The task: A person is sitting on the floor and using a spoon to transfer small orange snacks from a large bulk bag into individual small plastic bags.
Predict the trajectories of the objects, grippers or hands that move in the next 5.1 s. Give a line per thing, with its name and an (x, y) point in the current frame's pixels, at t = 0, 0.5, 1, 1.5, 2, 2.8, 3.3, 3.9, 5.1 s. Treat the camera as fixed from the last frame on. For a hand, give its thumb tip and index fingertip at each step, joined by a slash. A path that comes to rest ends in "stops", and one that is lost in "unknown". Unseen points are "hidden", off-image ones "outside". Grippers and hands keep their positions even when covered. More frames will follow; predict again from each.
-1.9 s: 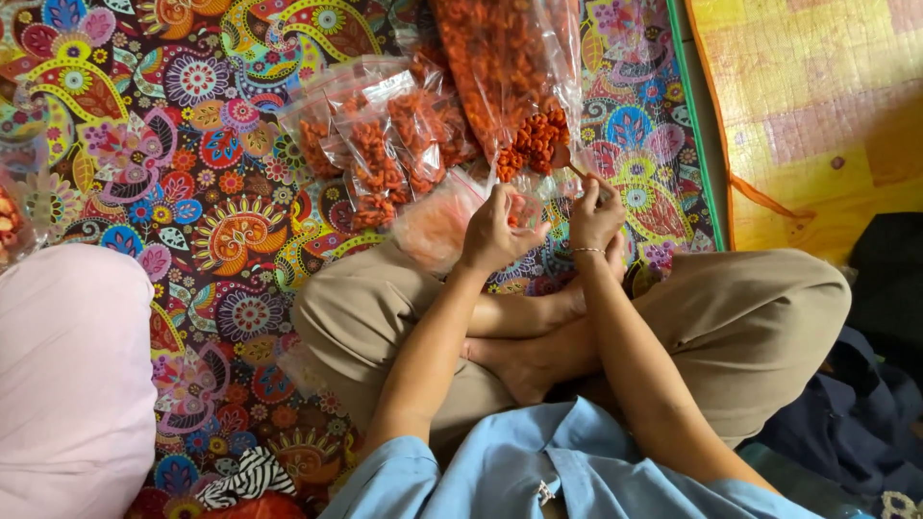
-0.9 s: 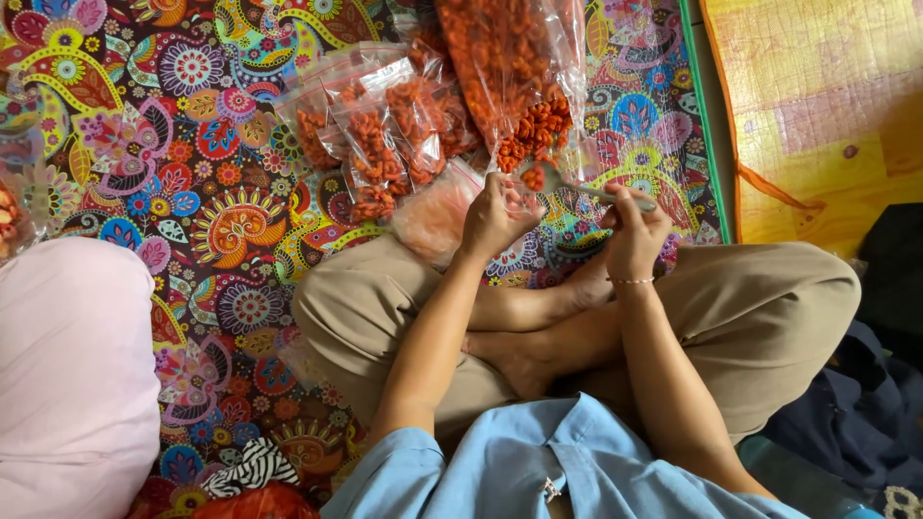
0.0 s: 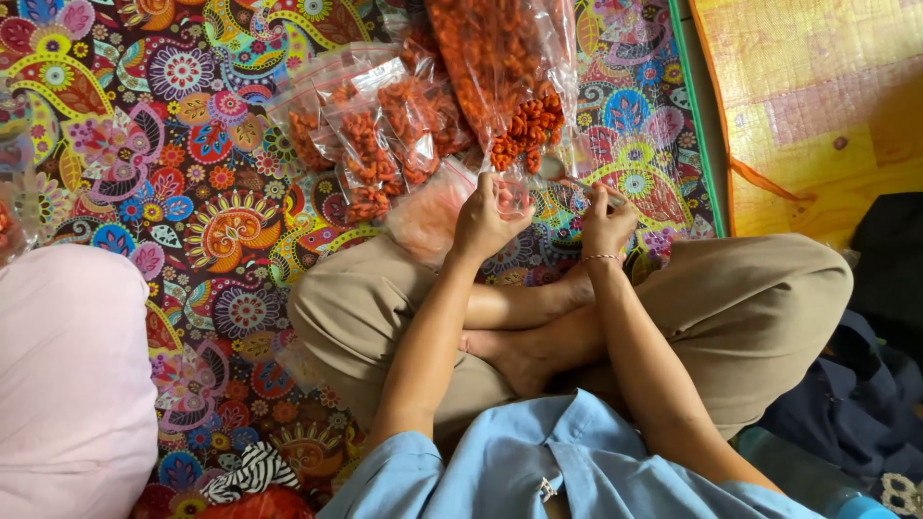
metal spoon: (575, 182) (563, 180) (558, 187) (574, 176) (578, 177) (557, 182) (574, 179) (595, 147) (581, 170)
left hand: (534, 209)/(503, 185) (520, 216)/(495, 190) (521, 216)/(496, 191) (519, 215)/(496, 189) (519, 214)/(495, 190) (518, 214)/(495, 191) (516, 214)/(493, 190) (531, 216)/(507, 188) (529, 212)/(502, 191)
right hand: (601, 186)/(597, 185) (595, 181)/(586, 182) (588, 189)/(572, 191) (588, 175)/(584, 174) (614, 176)/(604, 176) (573, 181)/(574, 187) (607, 177)/(598, 176) (601, 146)/(597, 147) (615, 155)/(609, 158)

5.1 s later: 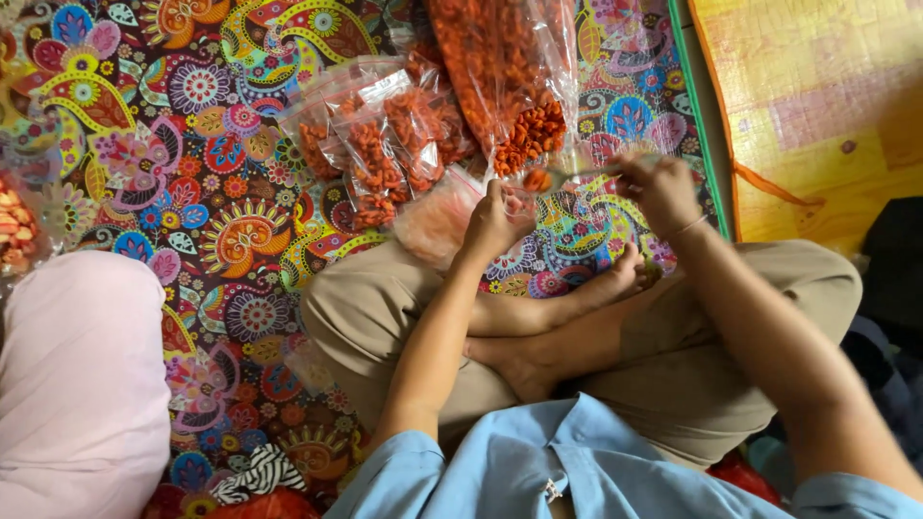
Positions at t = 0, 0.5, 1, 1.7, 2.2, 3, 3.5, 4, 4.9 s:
metal spoon: (588, 172) (589, 144) (573, 152) (585, 156) (583, 149) (589, 146) (568, 158) (561, 171) (569, 160)
right hand: (622, 156)/(616, 159) (602, 145)/(595, 145) (599, 145)/(594, 146) (621, 143)/(610, 148) (606, 143)/(600, 145) (618, 136)/(609, 139) (601, 147)/(588, 155) (592, 157)/(586, 161) (594, 148)/(589, 151)

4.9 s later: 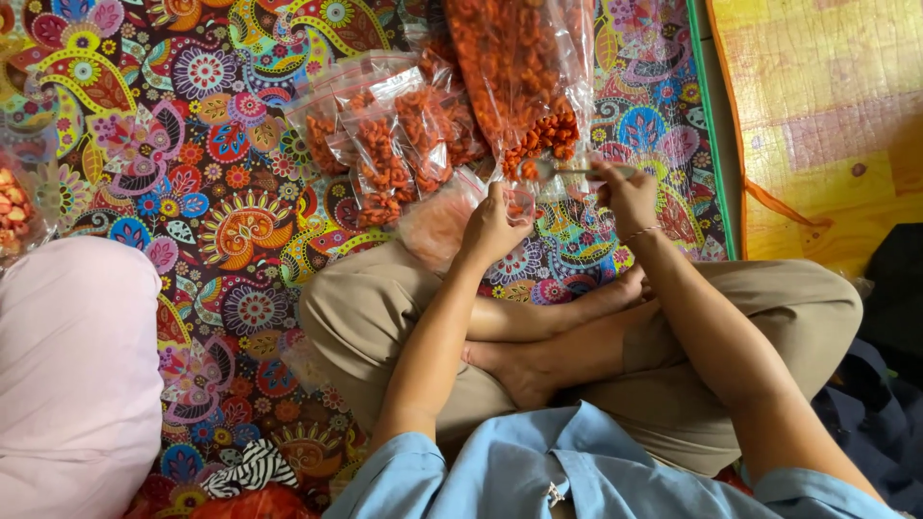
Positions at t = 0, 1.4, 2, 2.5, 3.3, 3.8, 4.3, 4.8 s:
metal spoon: (577, 172) (577, 165) (563, 187) (582, 164) (565, 174) (584, 161) (585, 165) (566, 175)
right hand: (604, 163)/(597, 165) (605, 155)/(596, 158) (586, 179)/(578, 186) (606, 158)/(601, 160) (593, 169)/(584, 167) (622, 150)/(611, 153) (617, 153)/(604, 159) (591, 169)/(584, 172)

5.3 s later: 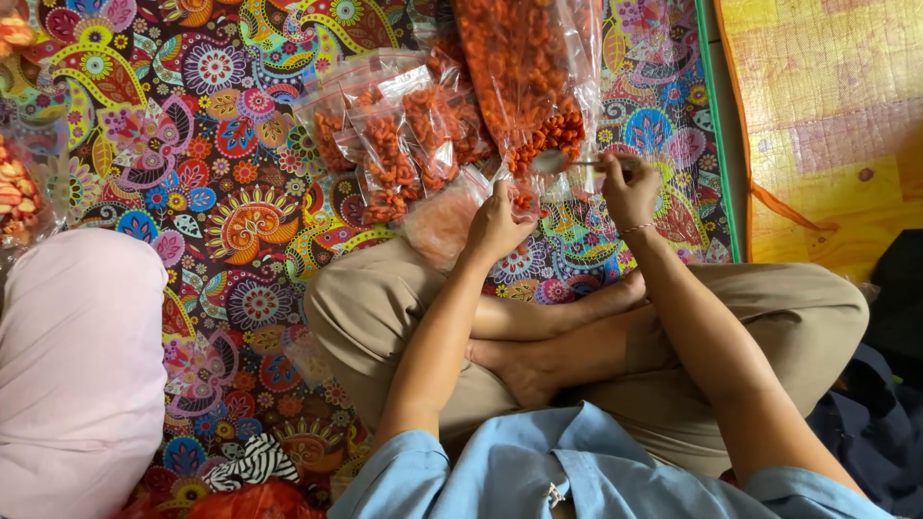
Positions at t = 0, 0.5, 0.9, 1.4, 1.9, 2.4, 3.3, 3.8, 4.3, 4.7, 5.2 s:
right hand: (610, 155)/(604, 157) (598, 164)/(590, 166) (625, 150)/(614, 154) (602, 157)/(600, 159) (597, 160)/(589, 162) (607, 163)/(600, 165) (598, 164)/(592, 165) (599, 162)/(593, 163) (592, 161)/(587, 161) (623, 147)/(609, 149) (617, 150)/(608, 159)

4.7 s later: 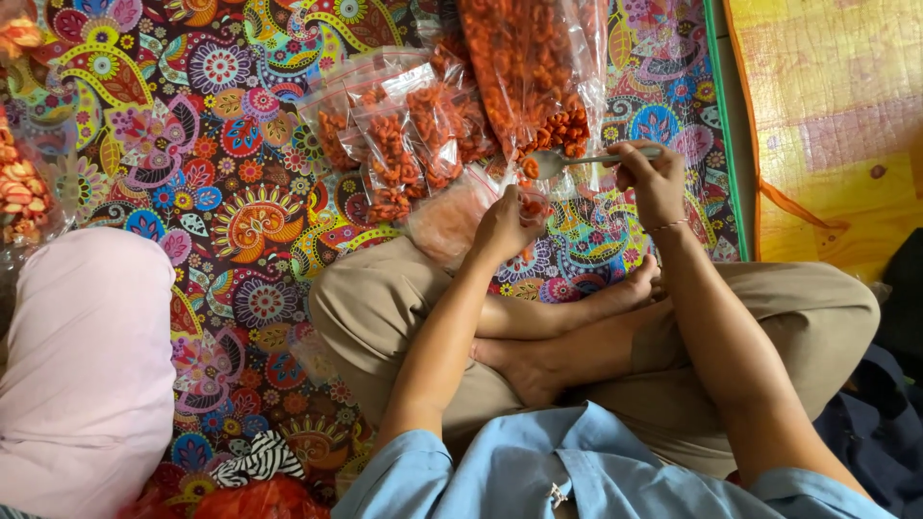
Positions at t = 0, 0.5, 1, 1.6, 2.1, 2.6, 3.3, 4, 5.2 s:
metal spoon: (591, 159) (596, 153) (561, 178) (555, 209) stops
small zip bag of orange snacks: (534, 208) (531, 205) (494, 206) (538, 229) (566, 248) (576, 252) (586, 266) (586, 272) (440, 119)
left hand: (547, 226)/(530, 203) (546, 224)/(528, 199) (535, 207)/(498, 190) (580, 253)/(540, 198) (579, 235)/(563, 205) (568, 219)/(573, 203) (560, 227)/(560, 215) (568, 233)/(572, 230) (455, 108)/(418, 99)
right hand: (626, 146)/(612, 148) (619, 149)/(611, 158) (590, 178)/(588, 178) (567, 200)/(569, 202) (596, 183)/(590, 180) (594, 190)/(590, 192) (594, 215)/(590, 210) (575, 227)/(578, 226) (585, 231)/(580, 209)

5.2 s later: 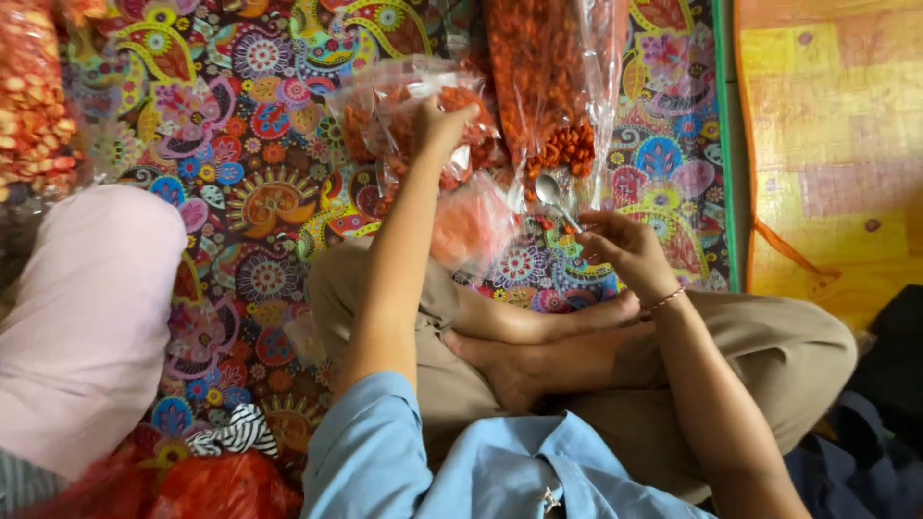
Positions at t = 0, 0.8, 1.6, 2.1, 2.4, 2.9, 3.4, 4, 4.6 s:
small zip bag of orange snacks: (457, 115) (467, 92) stops
pack of empty plastic bags: (472, 223) (463, 221) (484, 217) (481, 213) (484, 212) (487, 210) (494, 207) (509, 213) (506, 214)
empty clear zip bag: hidden hidden hidden (550, 220) (556, 224) (561, 215) (604, 184) (647, 167) (659, 169)
left hand: (472, 110)/(437, 97) (499, 218)/(488, 208) (506, 222)/(507, 230) (517, 198)/(528, 206) (530, 246)/(526, 241) (541, 240)/(545, 245) (496, 242)/(488, 240) (556, 228)/(550, 205) (508, 252)/(508, 247)
right hand: (584, 240)/(581, 219) (569, 257)/(565, 237) (541, 216)/(535, 189) (569, 226)/(563, 219) (578, 221)/(573, 214) (601, 206)/(596, 201) (661, 179)/(655, 172) (690, 176)/(697, 169) (675, 177)/(685, 166)

